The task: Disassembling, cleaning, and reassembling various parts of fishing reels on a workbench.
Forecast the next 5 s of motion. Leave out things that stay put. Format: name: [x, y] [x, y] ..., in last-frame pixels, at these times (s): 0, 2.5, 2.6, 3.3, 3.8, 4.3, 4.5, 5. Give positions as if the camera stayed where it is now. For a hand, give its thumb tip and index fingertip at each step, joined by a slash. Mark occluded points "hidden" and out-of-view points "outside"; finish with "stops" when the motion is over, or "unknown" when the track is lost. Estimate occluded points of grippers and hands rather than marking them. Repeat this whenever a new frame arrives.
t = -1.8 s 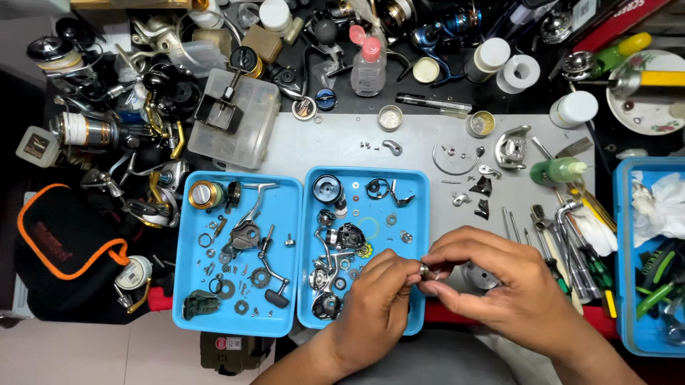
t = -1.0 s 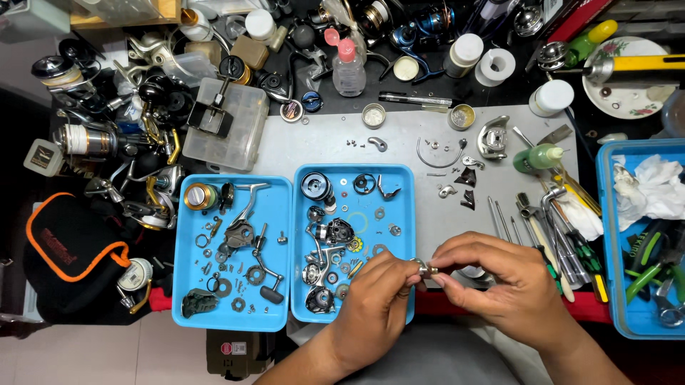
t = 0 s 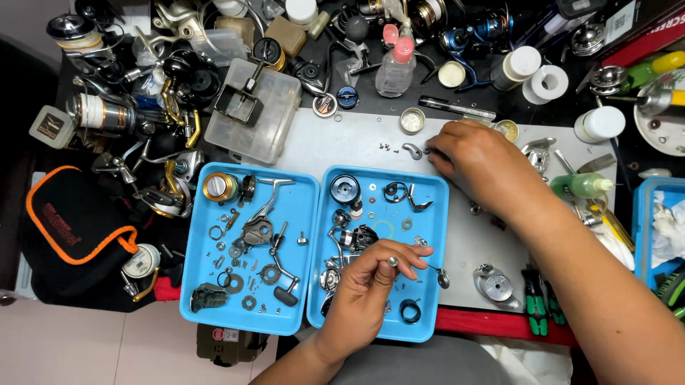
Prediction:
silver reel rotor: [496, 286] [496, 286] [496, 286] [501, 304] [503, 311] [493, 294] [491, 294] [486, 282]
curved bail wire: [429, 266] [361, 123] stops
green and black screwdriver: [534, 297] [534, 297] [534, 297] [534, 297] [534, 297] [559, 294] [591, 302] [591, 353]
left hand: [387, 259]/[414, 279] [543, 379]/[558, 345] [506, 328]/[520, 311] [544, 342]/[551, 310] [558, 347]/[530, 307] [549, 324]/[530, 298] [543, 320]/[535, 302] [530, 301]/[521, 280]
right hand: [432, 158]/[432, 150] [520, 320]/[526, 272] [503, 325]/[516, 275] [535, 328]/[513, 293] [562, 320]/[575, 299] [556, 316]/[567, 296] [614, 336]/[605, 301] [596, 366]/[593, 337]

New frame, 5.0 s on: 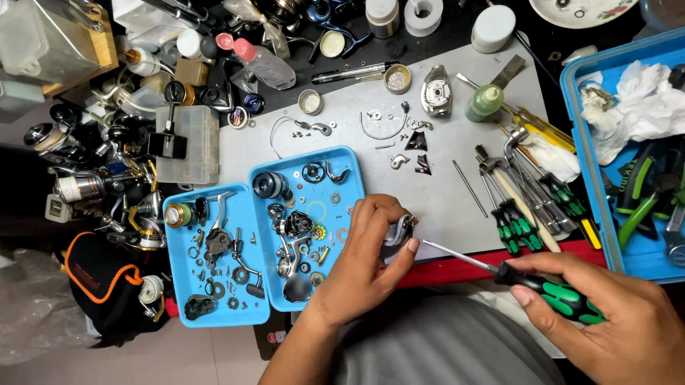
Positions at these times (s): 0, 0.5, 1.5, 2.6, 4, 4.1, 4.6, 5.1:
silver reel rotor: [397, 234] [401, 236] [405, 247] [411, 250] [407, 226] [410, 227] [411, 227] [409, 245]
green and black screwdriver: [514, 277] [505, 273] [499, 281] [499, 295] [498, 254] [502, 255] [491, 242] [467, 227]
left hand: [414, 241]/[406, 223] [416, 245]/[409, 225] [415, 252]/[410, 234] [428, 263]/[417, 242] [424, 235]/[411, 222] [425, 235]/[413, 223] [427, 234]/[418, 217] [431, 252]/[422, 237]
right hand: [522, 288]/[517, 260] [515, 292]/[508, 256] [508, 291]/[495, 281] [500, 298]/[493, 299] [497, 270]/[500, 244] [498, 270]/[502, 244] [480, 249]/[501, 249] [443, 259]/[444, 244]

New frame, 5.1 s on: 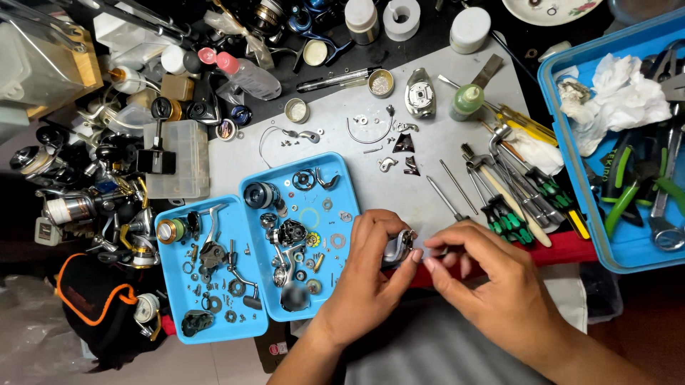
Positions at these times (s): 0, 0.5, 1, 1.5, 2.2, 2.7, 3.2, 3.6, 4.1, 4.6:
silver reel rotor: [398, 246] [396, 250] [327, 271] [247, 274] [256, 263] [267, 270] [258, 265] [258, 260] [255, 254] [264, 261]
dark rotor arm cover: hidden hidden [344, 270] [268, 273] [276, 260] [301, 266] [342, 216] [275, 150] [269, 159] [269, 161]
tiny cover screw: hidden [411, 250] [364, 185] [256, 144] [261, 151] stops
left hand: [418, 252]/[409, 237] [405, 260]/[402, 239] [336, 282]/[348, 259] [243, 284]/[272, 257] [252, 270]/[276, 246] [242, 274]/[286, 253] [233, 264]/[281, 255] [233, 257]/[280, 253] [233, 252]/[275, 248] [255, 264]/[280, 248]
right hand: [431, 258]/[430, 243] [415, 257]/[418, 257] [367, 187]/[368, 185] [268, 151]/[273, 144] [271, 277]/[255, 252] [293, 284]/[284, 258] [329, 230]/[328, 209] [271, 166]/[258, 147] [260, 170]/[256, 160] [265, 255]/[257, 239]

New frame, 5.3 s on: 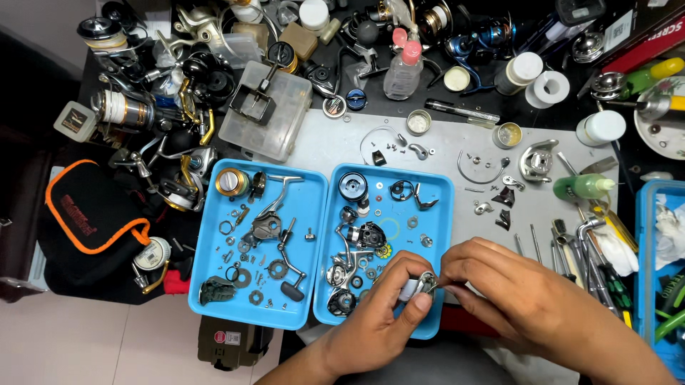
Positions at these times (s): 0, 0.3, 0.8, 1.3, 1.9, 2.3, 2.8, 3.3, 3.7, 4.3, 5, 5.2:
silver reel rotor: [418, 288] [416, 286] [399, 274] [375, 258] [404, 277] [423, 301] [431, 301] [437, 303] [467, 305] [467, 313] [445, 302] [434, 293]
thin metal pin: [438, 286] [437, 282] [440, 176] [397, 161] stops
left hand: [425, 293]/[431, 283] [418, 298]/[431, 278] [397, 283]/[419, 270] [372, 267]/[396, 252] [405, 290]/[421, 269] [428, 315]/[443, 287] [435, 316]/[433, 282] [434, 320]/[438, 282] [464, 316]/[469, 285] [468, 325]/[476, 296] [442, 310]/[453, 285] [428, 298]/[442, 277]
right hand: [452, 296]/[445, 283] [448, 290]/[447, 283] [445, 181]/[441, 179] [407, 163]/[407, 156] [430, 267]/[430, 255] [445, 302]/[445, 289] [441, 328]/[431, 279] [448, 325]/[440, 286] [484, 336]/[491, 314] [488, 337]/[484, 328] [470, 321]/[464, 315] [473, 302]/[470, 296]

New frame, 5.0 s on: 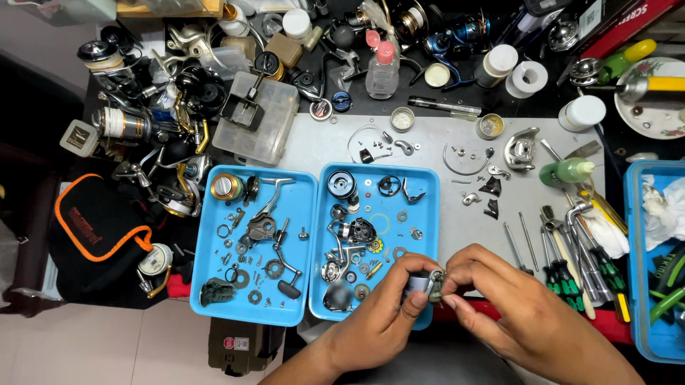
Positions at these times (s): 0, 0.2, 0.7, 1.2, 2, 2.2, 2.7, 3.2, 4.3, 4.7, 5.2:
silver reel rotor: [427, 286] [416, 277] [385, 266] [371, 258] [410, 286] [417, 293] [427, 288] [413, 272] [376, 269] [406, 281] [441, 305]
bent metal trip lever: hidden hidden hidden hidden hidden hidden [441, 279] [447, 283] [402, 154] [396, 158] [396, 158]
left hand: [422, 292]/[436, 269] [409, 282]/[425, 262] [373, 272]/[394, 258] [356, 262]/[381, 251] [407, 298]/[422, 274] [427, 311]/[428, 278] [440, 300]/[431, 273] [437, 295]/[413, 259] [384, 279]/[394, 258] [418, 297]/[418, 271] [461, 320]/[450, 292]
right hand: [452, 303]/[447, 298] [452, 283]/[450, 278] [380, 146]/[382, 135] [366, 137]/[374, 130] [433, 289]/[429, 278] [438, 292]/[435, 284] [446, 285]/[448, 287] [451, 275]/[453, 278] [408, 155]/[404, 152] [431, 284]/[432, 271] [459, 311]/[464, 301]

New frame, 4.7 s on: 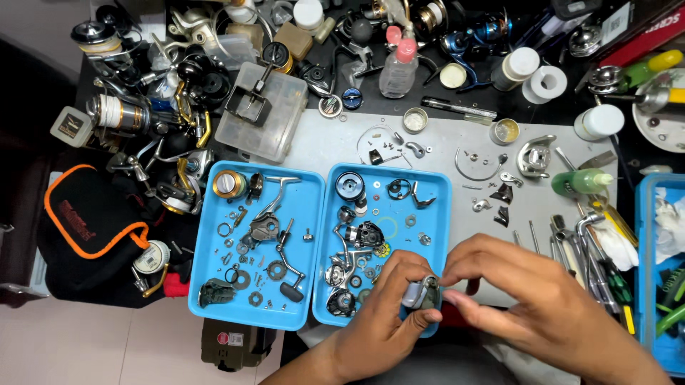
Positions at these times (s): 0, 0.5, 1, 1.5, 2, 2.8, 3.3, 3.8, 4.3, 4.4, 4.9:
silver reel rotor: [422, 294] [455, 319] [468, 320] [467, 316] [473, 321] [391, 292] [366, 275] [387, 276] [404, 282] [416, 288] [502, 300]
left hand: [436, 312]/[433, 283] [476, 336]/[464, 305] [484, 337]/[475, 307] [482, 334]/[475, 306] [494, 341]/[481, 313] [375, 293]/[406, 285] [374, 291]/[370, 252] [419, 298]/[375, 242] [434, 285]/[412, 270] [444, 288]/[427, 271] [540, 319]/[497, 305]
right hand: [449, 299]/[450, 285] [475, 327]/[481, 316] [485, 328]/[493, 319] [490, 327]/[501, 320] [496, 327]/[507, 326] [412, 164]/[408, 158] [390, 156]/[389, 152] [390, 158]/[392, 153] [437, 260]/[436, 244] [449, 287]/[446, 263] [529, 316]/[521, 289]

